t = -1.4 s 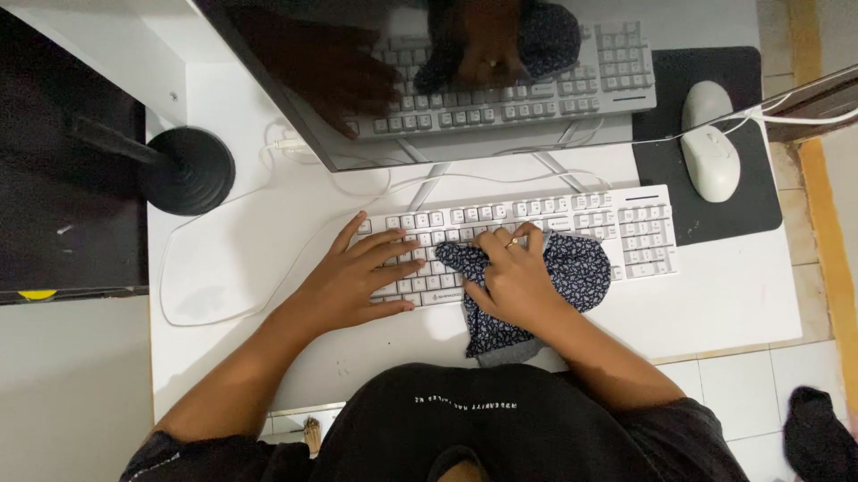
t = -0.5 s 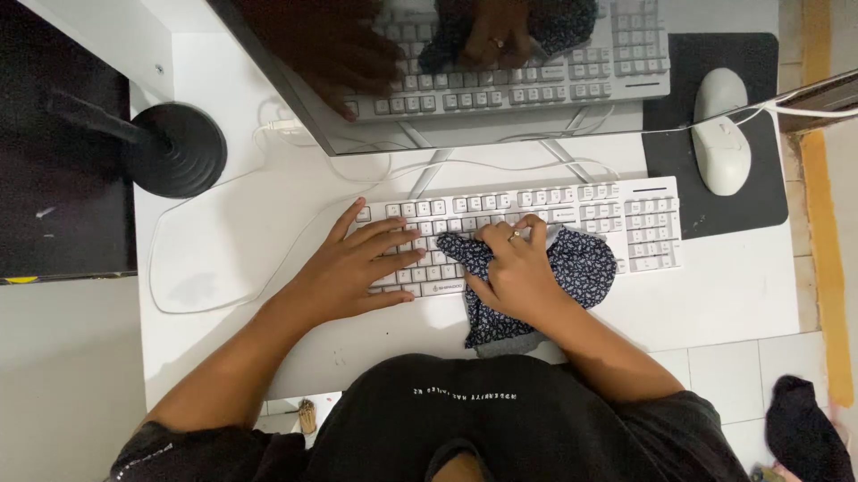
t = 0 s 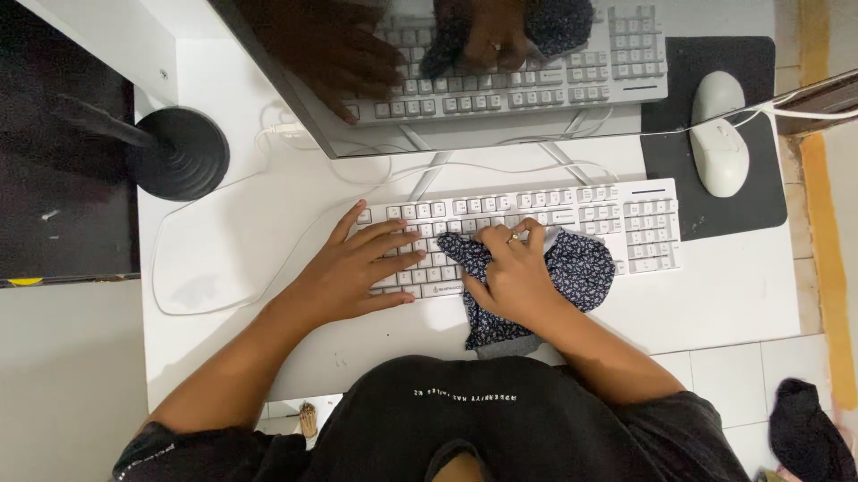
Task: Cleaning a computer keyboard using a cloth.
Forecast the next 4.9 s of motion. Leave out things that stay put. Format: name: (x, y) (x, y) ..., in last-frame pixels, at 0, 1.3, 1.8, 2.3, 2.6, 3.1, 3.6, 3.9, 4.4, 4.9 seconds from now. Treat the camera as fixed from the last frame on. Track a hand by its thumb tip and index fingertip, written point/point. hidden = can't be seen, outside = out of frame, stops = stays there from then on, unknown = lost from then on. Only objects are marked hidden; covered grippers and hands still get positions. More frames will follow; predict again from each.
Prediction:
right hand: (467, 275)/(489, 271) (473, 280)/(503, 279) (473, 281)/(500, 281) (488, 274)/(520, 280) (480, 277)/(509, 281) (478, 280)/(508, 281) (479, 277)/(505, 276) (481, 282)/(508, 280) (486, 271)/(515, 275) (490, 278)/(521, 279)

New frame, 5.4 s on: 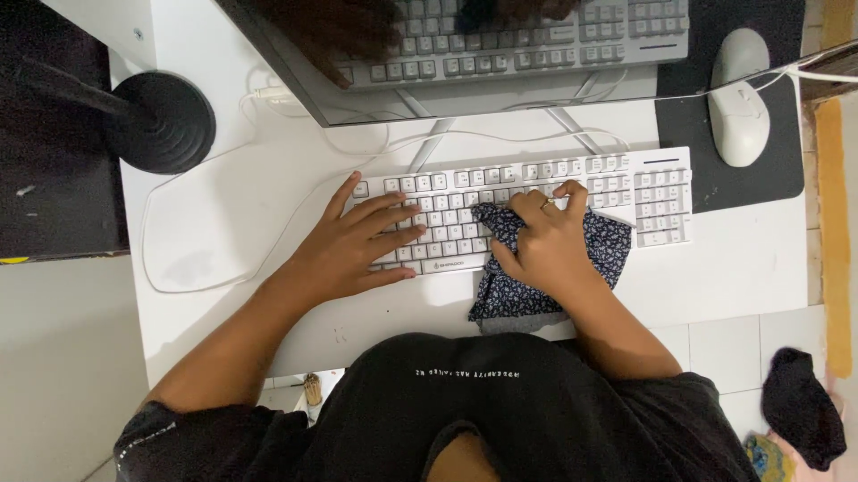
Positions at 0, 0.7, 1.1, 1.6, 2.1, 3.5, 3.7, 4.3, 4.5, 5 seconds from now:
navy floral patterned cloth: (547, 262) (546, 264) (549, 265) (546, 265) (548, 264) (545, 270) (542, 273) (509, 277) (506, 278) (512, 272)
left hand: (412, 275)/(420, 237) (412, 275)/(421, 235) (413, 276)/(421, 237) (413, 276)/(421, 236) (412, 275)/(421, 235) (408, 270)/(419, 237) (405, 262)/(415, 236) (445, 254)/(442, 240) (444, 241)/(433, 234) (433, 262)/(441, 231)
right hand: (499, 243)/(528, 250) (492, 247)/(520, 250) (501, 245)/(531, 249) (491, 247)/(521, 251) (499, 243)/(528, 247) (497, 241)/(522, 242) (495, 244)/(520, 242) (471, 243)/(494, 236) (469, 249)/(495, 245) (469, 247)/(501, 246)

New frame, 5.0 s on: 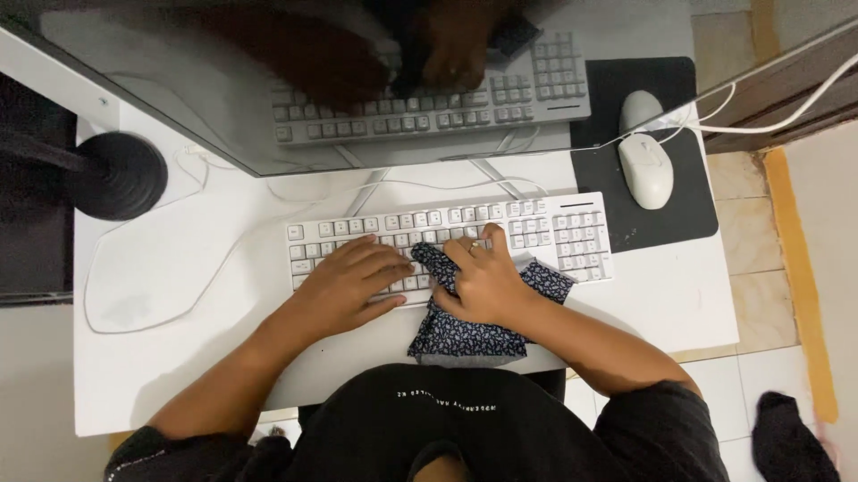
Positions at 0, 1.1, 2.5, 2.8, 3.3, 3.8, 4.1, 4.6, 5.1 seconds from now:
right hand: (437, 287)/(467, 284) (446, 294)/(475, 284) (442, 290)/(449, 261) (443, 284)/(466, 274) (440, 286)/(445, 264) (439, 289)/(450, 270) (444, 289)/(471, 281) stops

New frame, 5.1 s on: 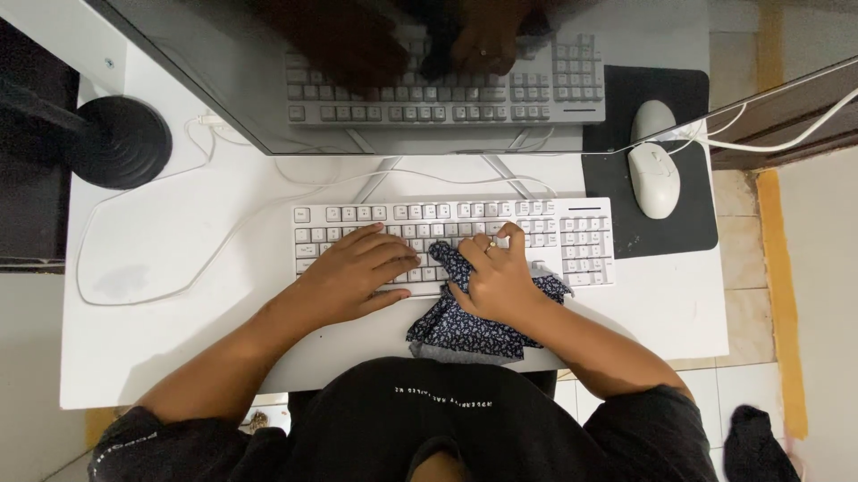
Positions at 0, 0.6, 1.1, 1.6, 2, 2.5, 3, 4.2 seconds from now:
right hand: (454, 285)/(479, 280) (459, 275)/(484, 275) (459, 283)/(483, 279) (458, 276)/(484, 274) (461, 274)/(488, 278) (459, 284)/(481, 275) (464, 272)/(489, 272) (474, 278)/(498, 276)

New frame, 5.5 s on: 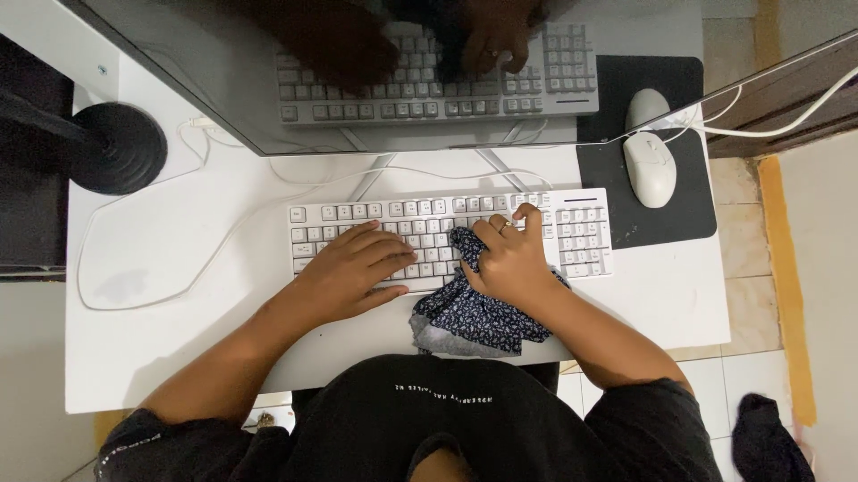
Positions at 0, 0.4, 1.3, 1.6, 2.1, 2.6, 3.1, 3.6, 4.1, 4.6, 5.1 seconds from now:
right hand: (469, 264)/(490, 261) (466, 270)/(491, 268) (470, 261)/(494, 262) (466, 265)/(490, 263) (471, 256)/(496, 257) (472, 252)/(498, 257) (474, 252)/(501, 254) (478, 249)/(503, 252) (474, 258)/(497, 258) (469, 262)/(492, 257) (470, 254)/(496, 255)

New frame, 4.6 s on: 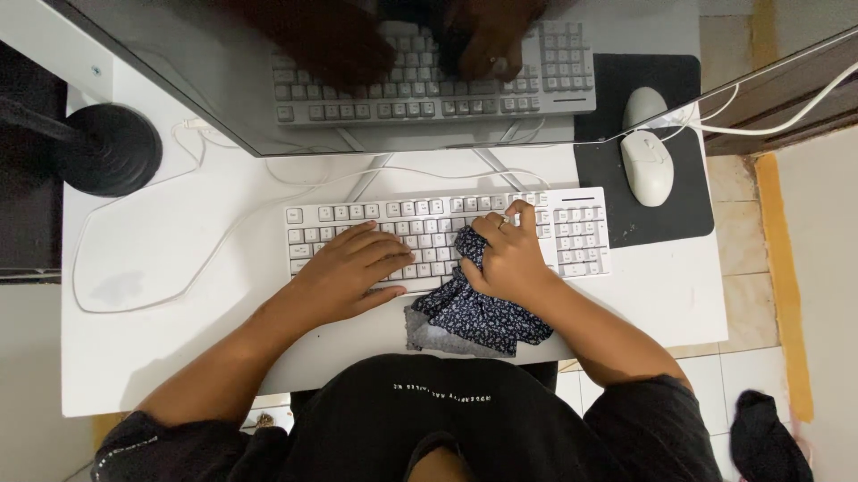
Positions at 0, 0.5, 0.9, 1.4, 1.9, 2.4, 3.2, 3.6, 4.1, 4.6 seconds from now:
navy floral patterned cloth: (480, 297) (481, 295) (480, 298) (481, 297) (480, 296) (481, 300) (483, 301) (495, 306) (494, 303) (503, 301)
left hand: (402, 293)/(409, 260) (403, 293)/(411, 260) (402, 294)/(409, 261) (404, 294)/(410, 261) (403, 293)/(411, 260) (403, 294)/(411, 261) (405, 294)/(411, 262) (409, 293)/(418, 262) (436, 304)/(446, 271) (483, 309)/(484, 270)
right hand: (467, 262)/(490, 257) (468, 254)/(493, 255) (464, 261)/(489, 259) (466, 262)/(494, 264) (470, 257)/(497, 259) (470, 259)/(495, 261) (474, 265)/(496, 261) (496, 274)/(520, 272) (500, 265)/(513, 253) (491, 261)/(507, 259)

